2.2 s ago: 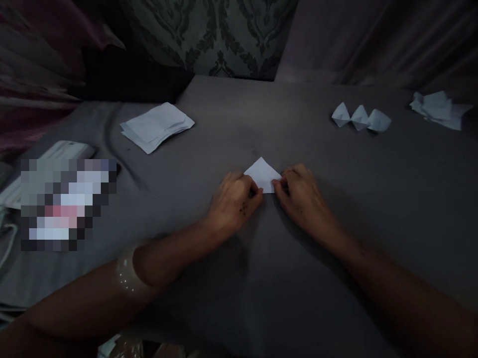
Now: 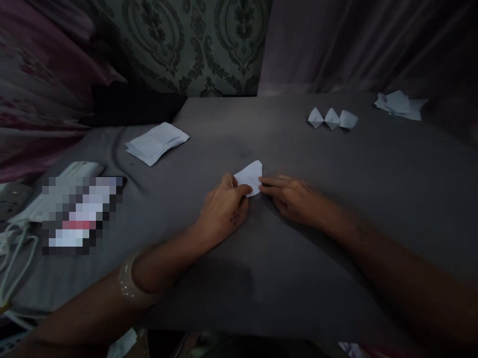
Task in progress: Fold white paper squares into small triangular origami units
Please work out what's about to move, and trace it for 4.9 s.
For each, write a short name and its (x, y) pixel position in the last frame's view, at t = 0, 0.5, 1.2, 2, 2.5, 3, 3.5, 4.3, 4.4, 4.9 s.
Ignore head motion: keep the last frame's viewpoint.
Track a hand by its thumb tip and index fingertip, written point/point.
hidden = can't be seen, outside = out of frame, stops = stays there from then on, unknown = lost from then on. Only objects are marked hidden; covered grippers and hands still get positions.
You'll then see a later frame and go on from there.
left hand: (247, 198)/(253, 192) (254, 186)/(255, 189) (254, 186)/(252, 187) (247, 179)/(245, 184) (247, 178)/(245, 183) (246, 177)/(245, 180) (282, 224)/(258, 191) (230, 181)/(231, 182) (233, 180)/(232, 180) (245, 171)/(243, 176)
right hand: (274, 195)/(257, 193) (276, 193)/(257, 193) (281, 191)/(255, 190) (275, 195)/(258, 197) (272, 196)/(258, 197) (273, 196)/(256, 197) (274, 196)/(250, 188) (269, 197)/(253, 191) (268, 197)/(255, 194) (262, 193)/(260, 197)

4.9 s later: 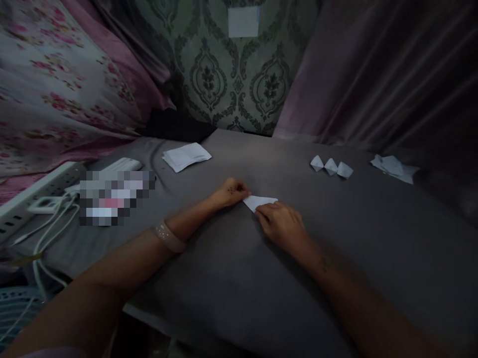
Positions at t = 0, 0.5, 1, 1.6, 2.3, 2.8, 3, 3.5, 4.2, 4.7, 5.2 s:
left hand: (250, 193)/(248, 196) (251, 197)/(251, 198) (256, 203)/(257, 202) (254, 202)/(256, 205) (252, 215)/(253, 211) (257, 218)/(251, 218) (256, 215)/(248, 218) (252, 200)/(250, 195) (261, 199)/(259, 198) (257, 204)/(253, 205) (253, 205)/(250, 207)
right hand: (261, 213)/(258, 217) (261, 209)/(263, 191) (261, 206)/(264, 198) (270, 203)/(266, 206) (277, 213)/(269, 213) (266, 215)/(265, 205) (271, 214)/(272, 209) (272, 204)/(274, 202) (277, 201)/(271, 196) (278, 206)/(274, 209) (276, 210)/(275, 213)

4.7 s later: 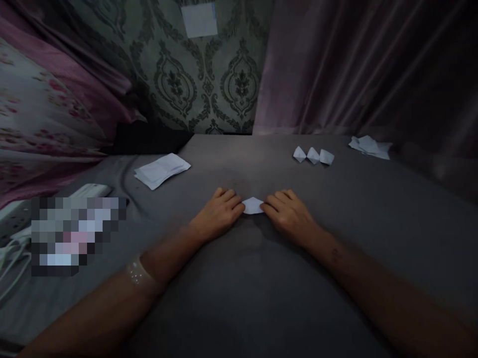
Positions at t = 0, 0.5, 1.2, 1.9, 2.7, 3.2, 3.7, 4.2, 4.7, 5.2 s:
white paper origami piece: (252, 206) (252, 207) (251, 207) (252, 206) (251, 207) (252, 207) (254, 207) (250, 206) (253, 208) (255, 197)
left hand: (243, 209)/(240, 210) (239, 210)/(238, 213) (239, 210)/(237, 212) (238, 206)/(235, 213) (238, 206)/(233, 213) (238, 207)/(234, 207) (242, 213)/(258, 212) (236, 213)/(243, 213) (240, 215)/(242, 214) (241, 203)/(240, 207)
right hand: (265, 207)/(263, 211) (264, 211)/(264, 214) (269, 213)/(265, 215) (268, 208)/(272, 217) (267, 208)/(275, 218) (267, 210)/(276, 216) (270, 206)/(260, 206) (256, 224)/(249, 214) (271, 219)/(270, 224) (282, 199)/(276, 197)

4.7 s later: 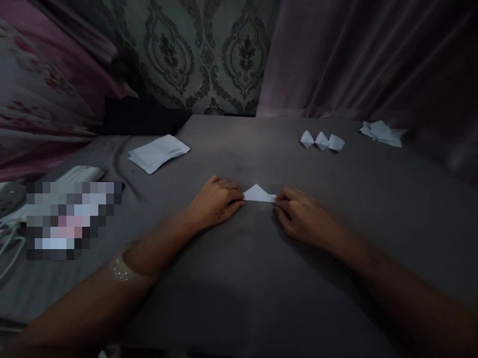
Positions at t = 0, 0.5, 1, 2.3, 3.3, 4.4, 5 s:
white paper origami piece: (258, 195) (261, 183) (291, 196) (285, 187) (289, 194) (285, 204) (288, 204)
left hand: (244, 202)/(246, 201) (246, 190)/(245, 194) (278, 201)/(274, 205) (287, 184)/(290, 179) (289, 189)/(296, 185) (288, 180)/(293, 182) (287, 180)/(289, 182)
right hand: (277, 207)/(275, 212) (290, 187)/(282, 184) (287, 193)/(284, 197) (293, 201)/(282, 180) (294, 187)/(288, 188) (289, 188)/(285, 200) (291, 188)/(294, 179)

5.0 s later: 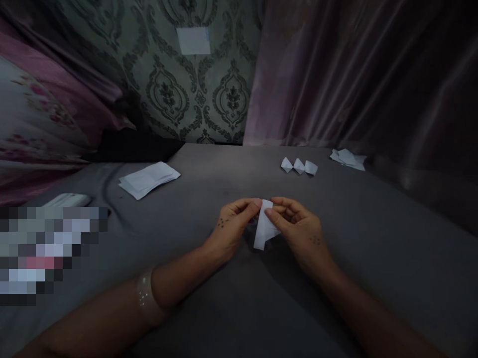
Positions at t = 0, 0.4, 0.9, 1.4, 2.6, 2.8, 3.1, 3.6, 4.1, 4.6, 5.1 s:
white paper origami piece: (265, 225) (262, 228) (258, 230) (258, 229) (263, 239) (265, 239) (268, 239) (256, 226) (273, 216) (271, 227) (265, 215)
left hand: (263, 203)/(266, 205) (262, 208)/(263, 209) (260, 208)/(260, 210) (261, 207)/(263, 205) (268, 210)/(266, 215) (268, 211)/(267, 215) (269, 213)/(266, 218) (253, 206)/(248, 207) (257, 229)/(255, 232) (269, 209)/(269, 209) (265, 205)/(264, 204)
right hand: (266, 210)/(271, 201) (265, 212)/(262, 205) (267, 215)/(257, 206) (274, 225)/(257, 205) (263, 216)/(262, 221) (264, 215)/(263, 222) (264, 216)/(265, 224) (268, 230)/(246, 221) (271, 210)/(272, 219) (266, 217)/(269, 226) (273, 218)/(268, 213)

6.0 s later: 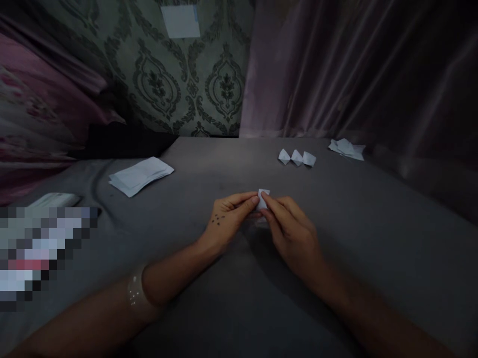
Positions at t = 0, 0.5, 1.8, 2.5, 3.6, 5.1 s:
white paper origami piece: (263, 204) (265, 210) (256, 223) (259, 220) (255, 227) (264, 230)
left hand: (261, 198)/(264, 194) (264, 201)/(269, 196) (261, 192)/(263, 194) (267, 204)/(266, 205) (257, 201)/(257, 203) (265, 204)/(262, 208)
right hand: (267, 214)/(258, 193) (268, 203)/(262, 199) (260, 208)/(259, 217) (259, 208)/(264, 199) (262, 211)/(253, 200) (262, 205)/(260, 213)

